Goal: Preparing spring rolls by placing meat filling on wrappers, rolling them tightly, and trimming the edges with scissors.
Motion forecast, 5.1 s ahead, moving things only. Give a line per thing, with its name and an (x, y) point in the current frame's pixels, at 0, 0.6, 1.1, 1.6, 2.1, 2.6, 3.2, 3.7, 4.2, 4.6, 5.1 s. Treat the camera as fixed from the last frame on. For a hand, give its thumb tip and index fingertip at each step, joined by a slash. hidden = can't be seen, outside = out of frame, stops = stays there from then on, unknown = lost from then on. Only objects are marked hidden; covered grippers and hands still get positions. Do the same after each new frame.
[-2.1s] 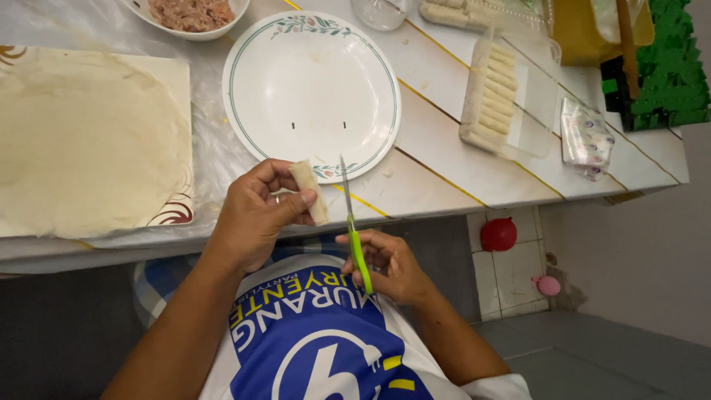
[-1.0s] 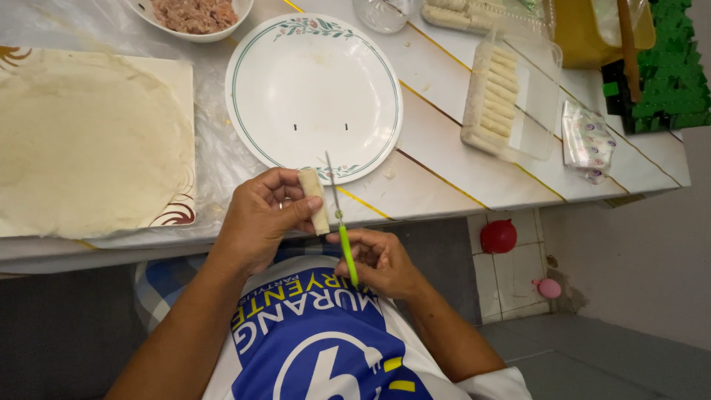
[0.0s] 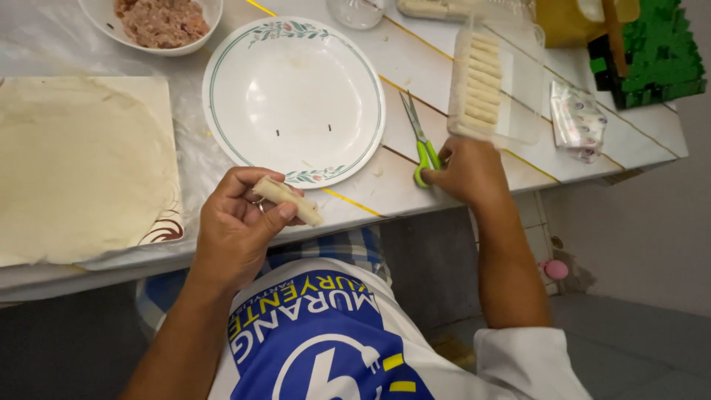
pale spring roll: (288, 201) (294, 197) (302, 209) (317, 208) (318, 205) (305, 207) (295, 189) (280, 165) (268, 168) (257, 204) (271, 235)
green-handled scissors: (422, 141) (412, 130) stops
left hand: (293, 205)/(279, 176) (294, 202)/(278, 182) (300, 217)/(284, 202) (311, 219)/(311, 205) (308, 215)/(310, 205) (305, 215)/(302, 194) (289, 197)/(291, 185) (281, 171)/(279, 155) (261, 177)/(263, 163) (259, 214)/(249, 200) (276, 242)/(262, 223)
right hand: (422, 174)/(442, 161) (388, 181)/(389, 149) (304, 217)/(306, 192) (322, 221)/(327, 205) (324, 214)/(329, 199) (313, 212)/(315, 200) (295, 203)/(297, 168) (286, 172)/(282, 159) (270, 186)/(261, 150) (270, 210)/(269, 197) (284, 237)/(281, 230)

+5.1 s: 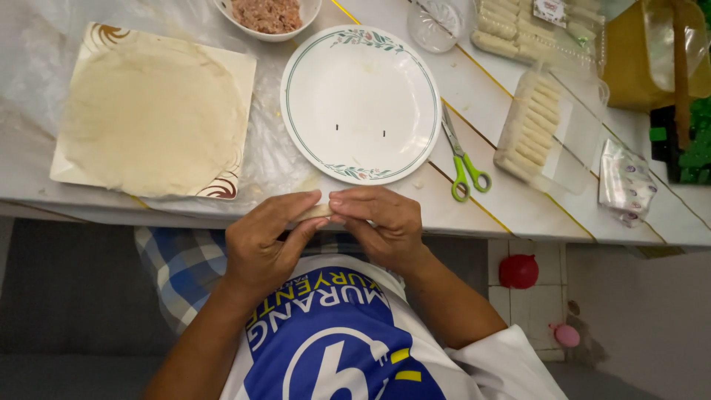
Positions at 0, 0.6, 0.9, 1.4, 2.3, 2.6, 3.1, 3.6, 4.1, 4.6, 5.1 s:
pale spring roll: (322, 210) (324, 209) (317, 204) (310, 206) (312, 196) (322, 179) (351, 183) (387, 192) (391, 196) (390, 199) (400, 204)
green-handled scissors: (459, 154) (459, 154) (459, 154) (459, 154) (459, 154) (459, 154) (464, 156) (466, 165) (460, 194) (459, 208) (421, 239)
left hand: (325, 218)/(318, 197) (318, 214)/(320, 207) (313, 212)/(303, 186) (305, 220)/(284, 174) (313, 200)/(304, 179) (318, 179)/(312, 163) (347, 172)/(351, 160) (386, 183)/(389, 167) (391, 185)/(390, 174) (392, 189)/(390, 177) (401, 193)/(400, 179)
right hand: (332, 215)/(332, 208) (323, 220)/(327, 194) (324, 209)/(326, 197) (320, 210)/(323, 196) (322, 208)/(325, 193) (331, 195)/(336, 178) (459, 175)/(469, 166) (474, 191)/(490, 177) (466, 222)/(484, 204) (463, 241)/(478, 217) (417, 274)/(425, 243)

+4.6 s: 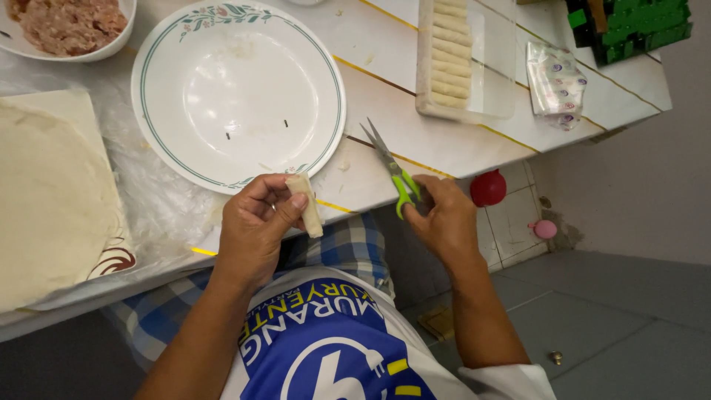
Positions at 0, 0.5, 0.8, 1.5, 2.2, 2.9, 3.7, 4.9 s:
pale spring roll: (306, 206) (316, 210) (317, 214) (318, 222) (317, 224) stops
green-handled scissors: (397, 172) (367, 221) (343, 231) (336, 236) (334, 232) (371, 213) (335, 235) (339, 238)
left hand: (301, 196)/(298, 180) (311, 199)/(308, 181) (314, 202)/(310, 186) (313, 206)/(309, 196) (315, 208)/(311, 199) (315, 211)/(312, 198) stops
right hand: (407, 209)/(414, 181) (366, 266)/(368, 228) (355, 284)/(336, 244) (343, 284)/(330, 247) (342, 275)/(330, 244) (365, 256)/(354, 218) (339, 277)/(326, 248) (346, 282)/(328, 252)

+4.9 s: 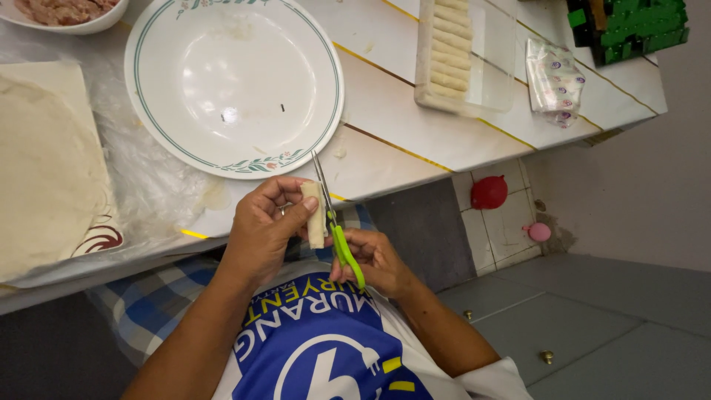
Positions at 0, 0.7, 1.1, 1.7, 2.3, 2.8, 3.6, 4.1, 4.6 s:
pale spring roll: (314, 214) (314, 214) (315, 216) (312, 215) (297, 201) (287, 198) (295, 207) (288, 218) (290, 221)
green-handled scissors: (334, 224) (332, 225) (332, 225) (361, 211) (390, 150) (385, 122) stops
left hand: (313, 199)/(311, 187) (314, 196)/(311, 187) (313, 199)/(310, 189) (309, 198)/(307, 188) (294, 191)/(289, 167) (278, 196)/(269, 168) (280, 207)/(264, 192) (285, 224)/(282, 208) (284, 227)/(282, 208)
right hand: (341, 270)/(323, 241) (339, 271)/(320, 243) (338, 270)/(321, 243) (359, 256)/(343, 225) (389, 194)/(405, 169) (393, 159)/(414, 139) (292, 225)/(291, 194) (293, 232)/(294, 212) (298, 228)/(295, 212)

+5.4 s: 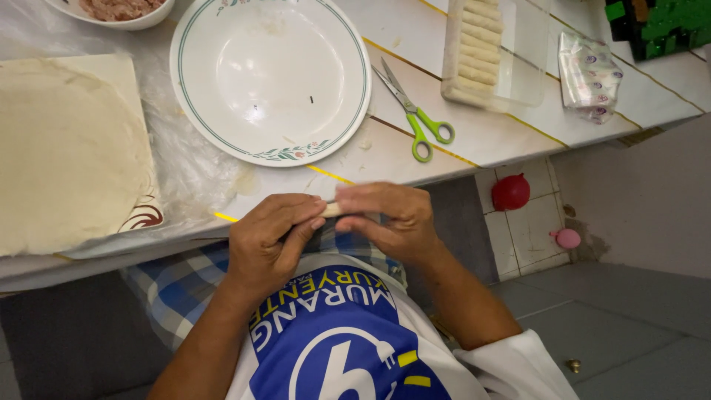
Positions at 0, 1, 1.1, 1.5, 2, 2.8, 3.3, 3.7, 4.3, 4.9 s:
pale spring roll: (327, 210) (344, 241) (340, 240) (338, 248) (339, 256) (330, 250) (337, 252) (326, 253) stops
left hand: (323, 216)/(323, 207) (337, 247)/(340, 234) (332, 247)/(337, 234) (328, 256)/(333, 243) (332, 262)/(339, 253) (328, 259)/(327, 236) (330, 259)/(338, 247) (328, 259)/(321, 237) (322, 251)/(314, 232) (321, 252)/(316, 234)
right hand: (334, 224)/(336, 204) (348, 249)/(350, 227) (344, 248)/(346, 232) (341, 252)/(346, 237) (345, 261)/(347, 254) (344, 251)/(348, 242) stops

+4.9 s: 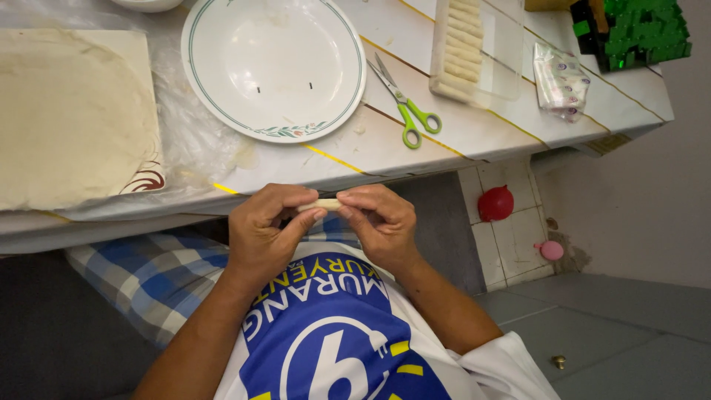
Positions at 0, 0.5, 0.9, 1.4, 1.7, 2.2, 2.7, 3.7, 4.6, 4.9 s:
pale spring roll: (327, 204) (324, 203) (315, 199) (290, 191) (282, 191) (263, 198) (257, 191) (253, 164) (254, 170) (254, 178)
left hand: (319, 209)/(314, 190) (323, 216)/(308, 176) (321, 208)/(305, 174) (288, 188)/(280, 172) (276, 184)/(274, 163) (260, 192)/(253, 162) (251, 186)/(243, 162) (251, 160)/(249, 146) (251, 159)/(248, 144) (248, 166)/(245, 150)
right hand: (340, 208)/(341, 200) (340, 208)/(341, 196) (328, 209)/(330, 196) (306, 222)/(314, 192) (303, 212)/(309, 186) (277, 157)/(268, 133) (267, 153)/(259, 137) outside (300, 116)/(277, 87) (264, 162)/(238, 142)

